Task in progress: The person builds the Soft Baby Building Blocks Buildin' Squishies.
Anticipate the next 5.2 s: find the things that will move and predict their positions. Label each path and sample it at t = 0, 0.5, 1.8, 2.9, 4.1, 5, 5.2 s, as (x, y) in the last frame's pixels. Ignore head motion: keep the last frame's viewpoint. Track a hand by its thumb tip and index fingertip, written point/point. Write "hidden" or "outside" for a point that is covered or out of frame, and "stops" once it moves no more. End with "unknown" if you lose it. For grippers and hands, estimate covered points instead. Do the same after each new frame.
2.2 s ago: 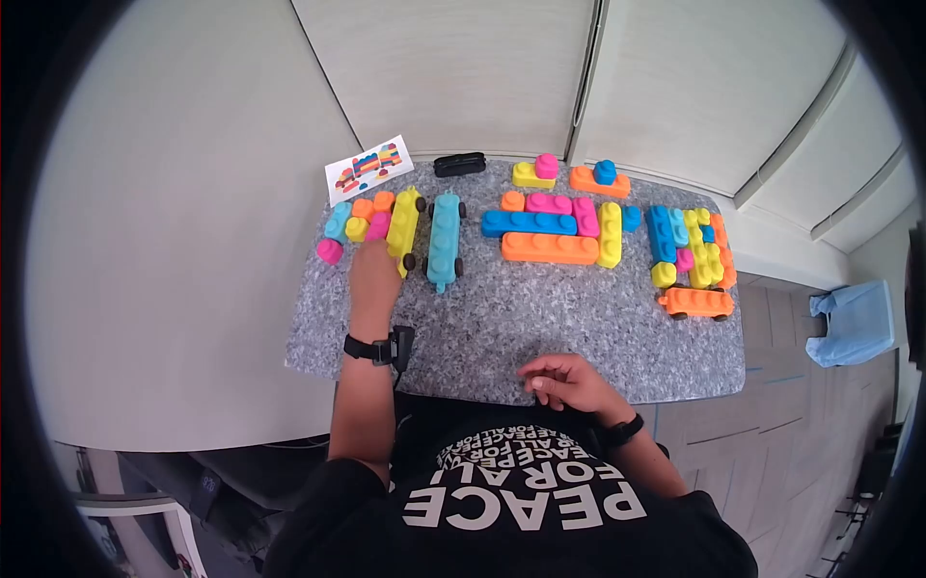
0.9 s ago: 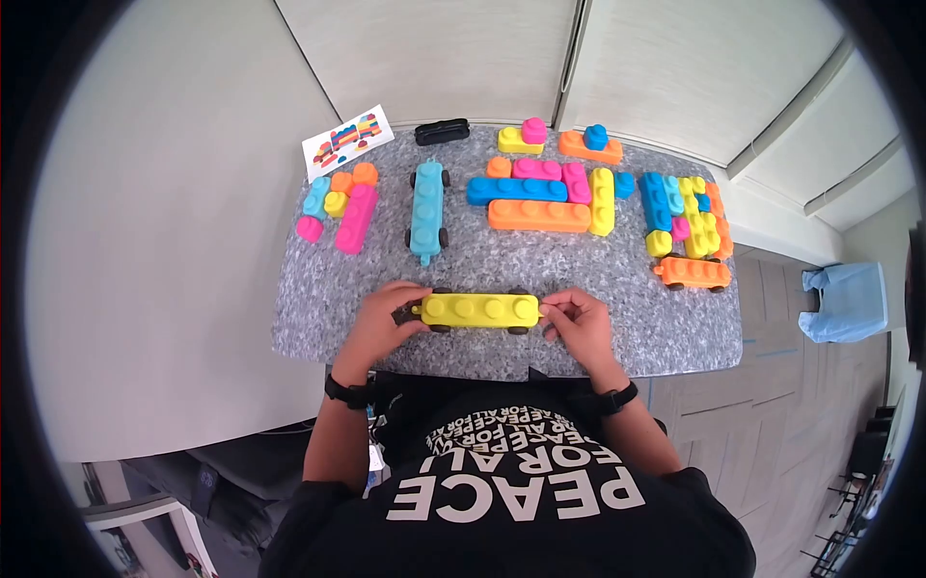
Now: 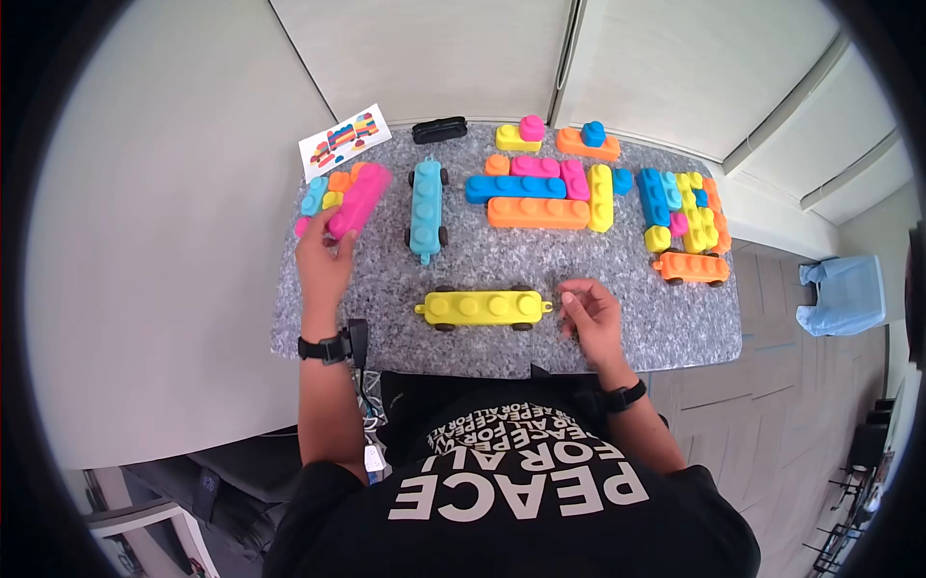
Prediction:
pink three-stud block: (359, 201) (491, 296) (497, 303) stops
pink single-stud block: (301, 227) (301, 227) (301, 227) (408, 279) (439, 306) stops
left hand: (356, 235)/(341, 209) (465, 320)/(477, 277) (470, 328)/(473, 281) (402, 296)/(407, 260) (461, 329)/(459, 289) (449, 312)/(444, 275) (360, 214)/(343, 193)
right hand: (562, 299)/(563, 287) (529, 334)/(528, 278) (528, 328)/(532, 287) stops

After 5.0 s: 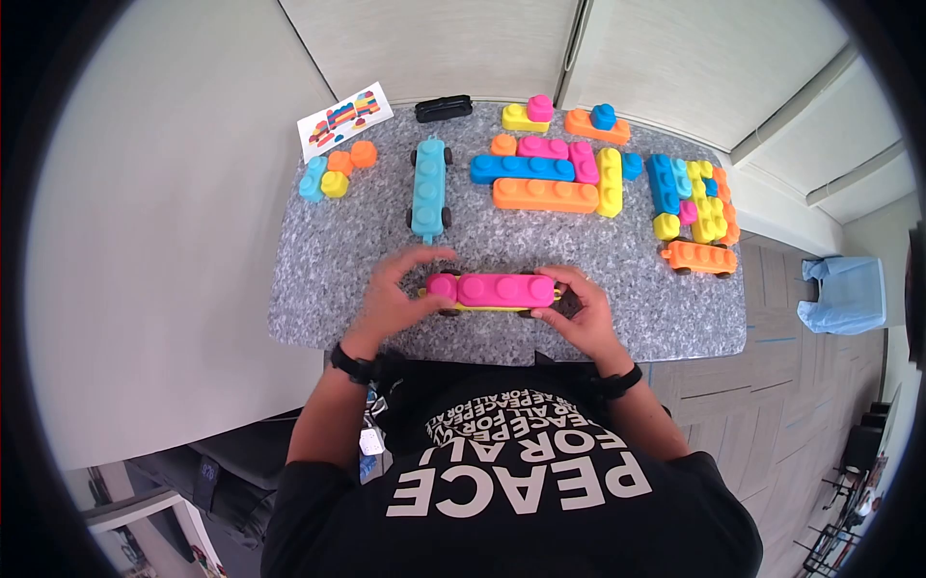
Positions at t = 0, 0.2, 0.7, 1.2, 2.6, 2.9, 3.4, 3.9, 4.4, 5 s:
yellow wheeled base: (491, 306) (490, 307) (491, 307) (490, 308) (495, 308) (495, 307) (490, 307) (490, 307) (490, 308) (468, 315)
pink three-stud block: (506, 290) (506, 290) (505, 290) (507, 290) (509, 291) (508, 290) (506, 291) (506, 292) (496, 292) (483, 309)
pink single-stud block: (441, 289) (442, 290) (441, 289) (434, 288) (445, 294) (444, 293) (439, 289) (439, 290) (441, 298) (422, 274)
yellow single-stud block: (334, 184) (334, 184) (338, 185) (456, 282) (473, 287) (472, 286) (471, 287) (471, 287) (471, 287) (451, 287)
orange single-stud block: (340, 162) (340, 162) (340, 162) (340, 162) (340, 162) (340, 162) (340, 162) (348, 159) (527, 290) (459, 365)
left hand: (452, 297)/(448, 258) (360, 194)/(342, 173) (335, 188)/(331, 172) (443, 292)/(465, 263) (479, 309)/(485, 266) (479, 313)/(483, 261) (331, 164)/(338, 135) (337, 164)/(345, 144) (486, 247)/(496, 222) (454, 321)/(462, 302)
right hand: (533, 316)/(540, 272) (532, 315)/(540, 271) (534, 314)/(541, 271) (532, 315)/(540, 271) (532, 314)/(540, 272) (532, 315)/(540, 271) (531, 316)/(541, 273) (532, 315)/(540, 272) (532, 316)/(541, 273) (540, 356)/(533, 334)

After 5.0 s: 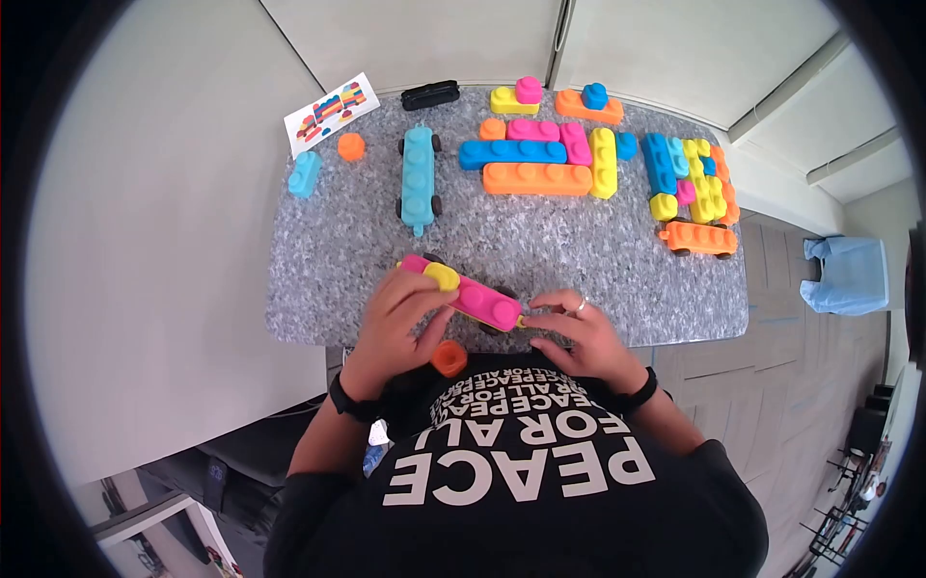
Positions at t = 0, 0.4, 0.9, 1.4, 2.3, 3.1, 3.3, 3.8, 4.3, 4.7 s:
yellow wheeled base: (460, 305) (451, 303) (451, 303) (473, 295) (491, 290) (506, 294) stops
pink three-stud block: (475, 299) (466, 297) (466, 297) (489, 278) (509, 273) (517, 287) (516, 288) (512, 290) (507, 289) (504, 288)
pink single-stud block: (412, 266) (405, 269) (405, 269) (423, 273) (442, 273) hidden hidden hidden hidden hidden
yellow single-stud block: (441, 277) (432, 279) (432, 279) (454, 271) (474, 270) stops
orange single-stud block: (450, 358) (439, 363) (428, 368) (359, 199) (380, 189) stops
light blue two-stud block: (304, 173) (304, 173) (304, 173) (304, 173) (302, 171) (521, 269) stops
left hand: (445, 312)/(451, 294) (437, 378)/(443, 366) (418, 386)/(427, 373) (354, 214)/(363, 182) (309, 185)/(290, 169) (503, 284)/(523, 238) (500, 289)/(519, 242) (491, 297)/(513, 249) (499, 299)/(504, 250) (499, 300)/(505, 252)
right hand: (535, 344)/(527, 322) (535, 328)/(530, 299) (523, 336)/(522, 296) (526, 301)/(522, 265) (541, 293)/(543, 254) (546, 286)/(542, 244) (542, 290)/(538, 247) (534, 298)/(530, 253) (526, 297)/(533, 249) (525, 299)/(534, 252)

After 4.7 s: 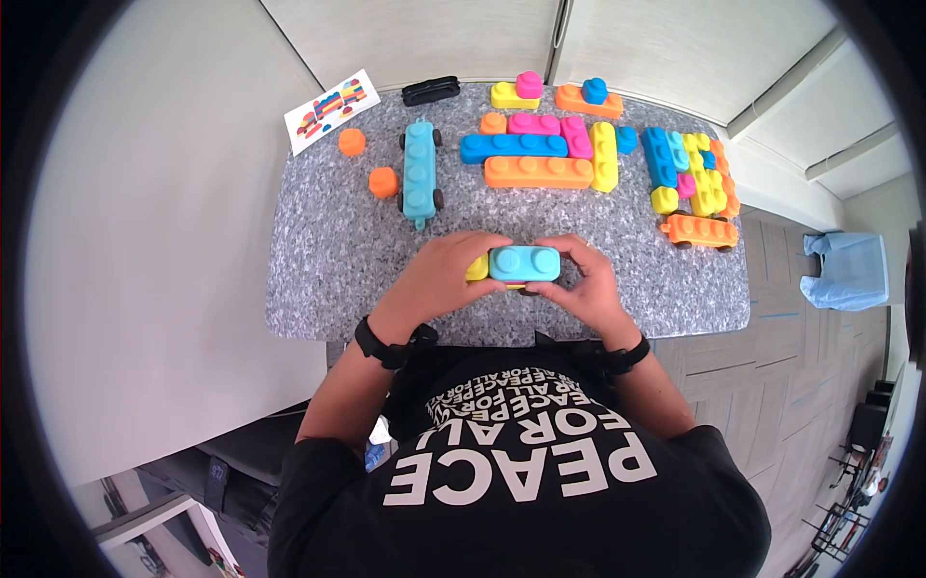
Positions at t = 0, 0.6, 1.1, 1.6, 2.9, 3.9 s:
yellow wheeled base: (514, 286) (489, 286) (491, 287) (522, 287) (491, 286) (525, 287)
orange single-stud block: (383, 182) (383, 181) (492, 239) (509, 259) stops
orange single-stud block: (352, 142) (352, 142) (352, 142) (352, 142) (352, 140) (551, 258)
left hand: (502, 292)/(508, 243) (386, 198)/(386, 163) (495, 265)/(503, 212) (519, 285)/(529, 237) (354, 152)/(352, 125) (518, 295)/(519, 228)
right hand: (529, 291)/(537, 243) (529, 305)/(541, 236) (529, 300)/(540, 237) (531, 292)/(537, 246) (566, 273)/(572, 229) (546, 282)/(545, 233)

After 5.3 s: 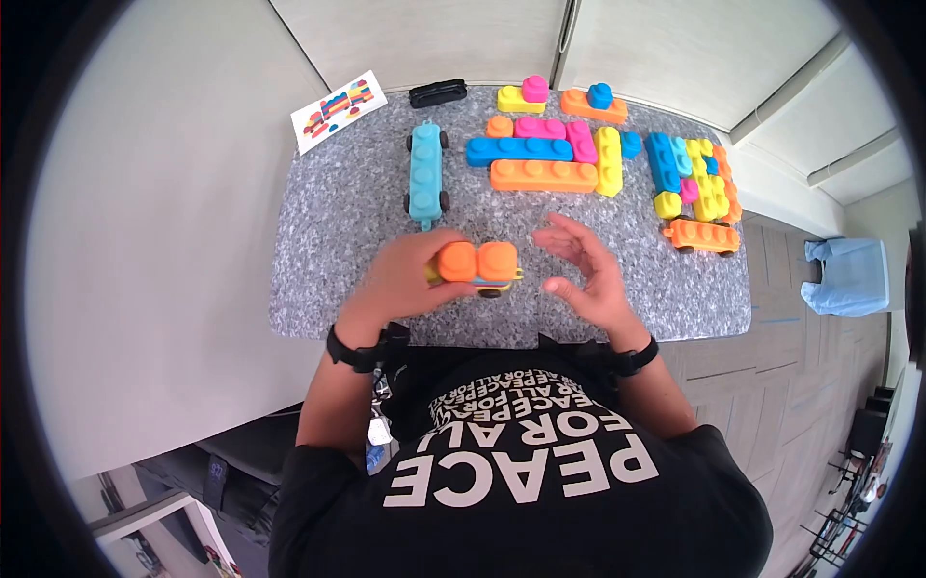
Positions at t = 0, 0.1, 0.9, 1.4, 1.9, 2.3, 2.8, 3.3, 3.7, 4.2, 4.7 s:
yellow wheeled base: (485, 288) (461, 287) (396, 285) (399, 284) (401, 282) (414, 284) (411, 283) (411, 278) (394, 272) (395, 265) (370, 271)
pink three-stud block: hidden hidden (398, 276) (401, 274) (401, 272) (417, 272) (416, 273) (414, 270) (406, 259) (409, 253) (379, 263)
yellow single-stud block: (433, 269) (408, 270) hidden hidden hidden hidden hidden hidden hidden hidden (334, 256)
orange single-stud block: (457, 262) (432, 261) (352, 267) (361, 269) (355, 265) (374, 263) (376, 262) (380, 257) (376, 245) (376, 237) (354, 239)
orange single-stud block: (496, 262) (470, 261) (369, 262) (373, 262) (367, 260) (387, 257) (390, 256) (393, 250) (388, 236) (390, 229) (388, 227)
light blue two-stud block: (482, 282) (456, 282) (391, 272) (394, 272) (391, 268) (409, 268) (408, 269) (409, 263) (404, 251) (406, 244) (384, 252)
light blue wheeled base: (425, 173) (425, 173) (429, 200) (447, 277) (476, 287) (496, 269) (496, 261) (492, 258) (489, 244) (490, 239) (498, 241)
left hand: (468, 295)/(460, 246) (446, 297)/(437, 244) (373, 290)/(371, 249) (372, 290)/(370, 248) (367, 281)/(367, 248) (386, 281)/(386, 247) (386, 278)/(386, 247) (387, 273)/(388, 240) (384, 260)/(382, 224) (394, 254)/(386, 197) (488, 311)/(485, 246)
right hand: (536, 288)/(549, 217) (535, 276)/(544, 214) (451, 271)/(424, 242) (465, 305)/(436, 294) (498, 296)/(474, 269) (507, 290)/(495, 251) (501, 286)/(490, 243) (498, 286)/(486, 242) (511, 268)/(505, 225) (518, 257)/(513, 221) (564, 199)/(565, 165)

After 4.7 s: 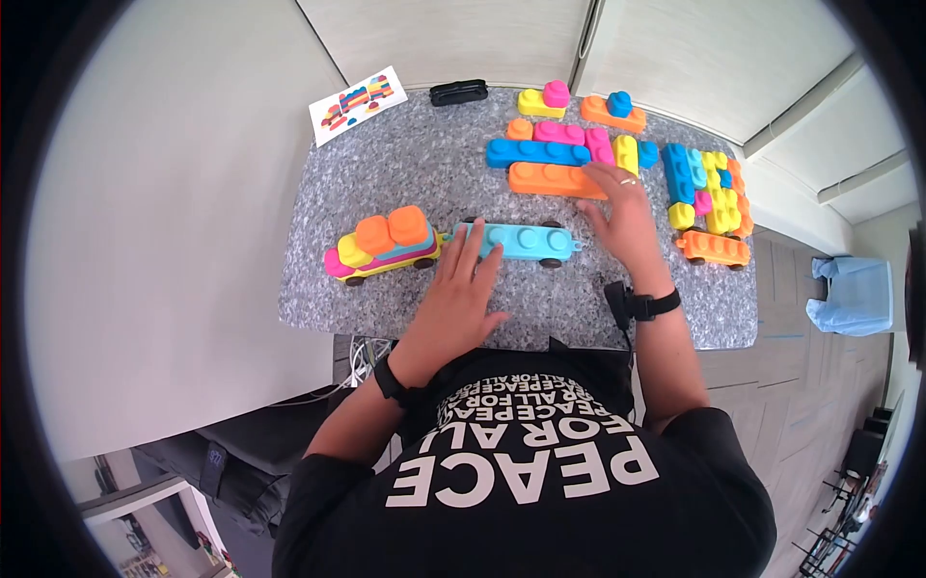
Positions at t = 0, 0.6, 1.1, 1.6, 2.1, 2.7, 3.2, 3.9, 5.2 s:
orange four-stud block: (558, 181) (557, 185) (520, 207) (505, 222) (508, 228) (513, 232) (514, 233) (511, 236) (507, 241)
yellow three-stud block: (627, 156) (627, 156) (627, 156) (627, 156) (627, 156) (627, 156) (623, 166) (523, 202) (516, 222)
left hand: (502, 312)/(502, 247) (487, 272)/(456, 213) (478, 264)/(450, 206) (469, 263)/(454, 209) (471, 262)/(462, 216) (470, 262)/(447, 211) stops
right hand: (582, 204)/(585, 172) (588, 207)/(588, 181) (553, 231)/(558, 201) (537, 240)/(535, 202) (542, 259)/(538, 212) (543, 259)/(546, 215) (612, 179)/(635, 166) (571, 222)/(544, 189) (537, 250)/(534, 222)

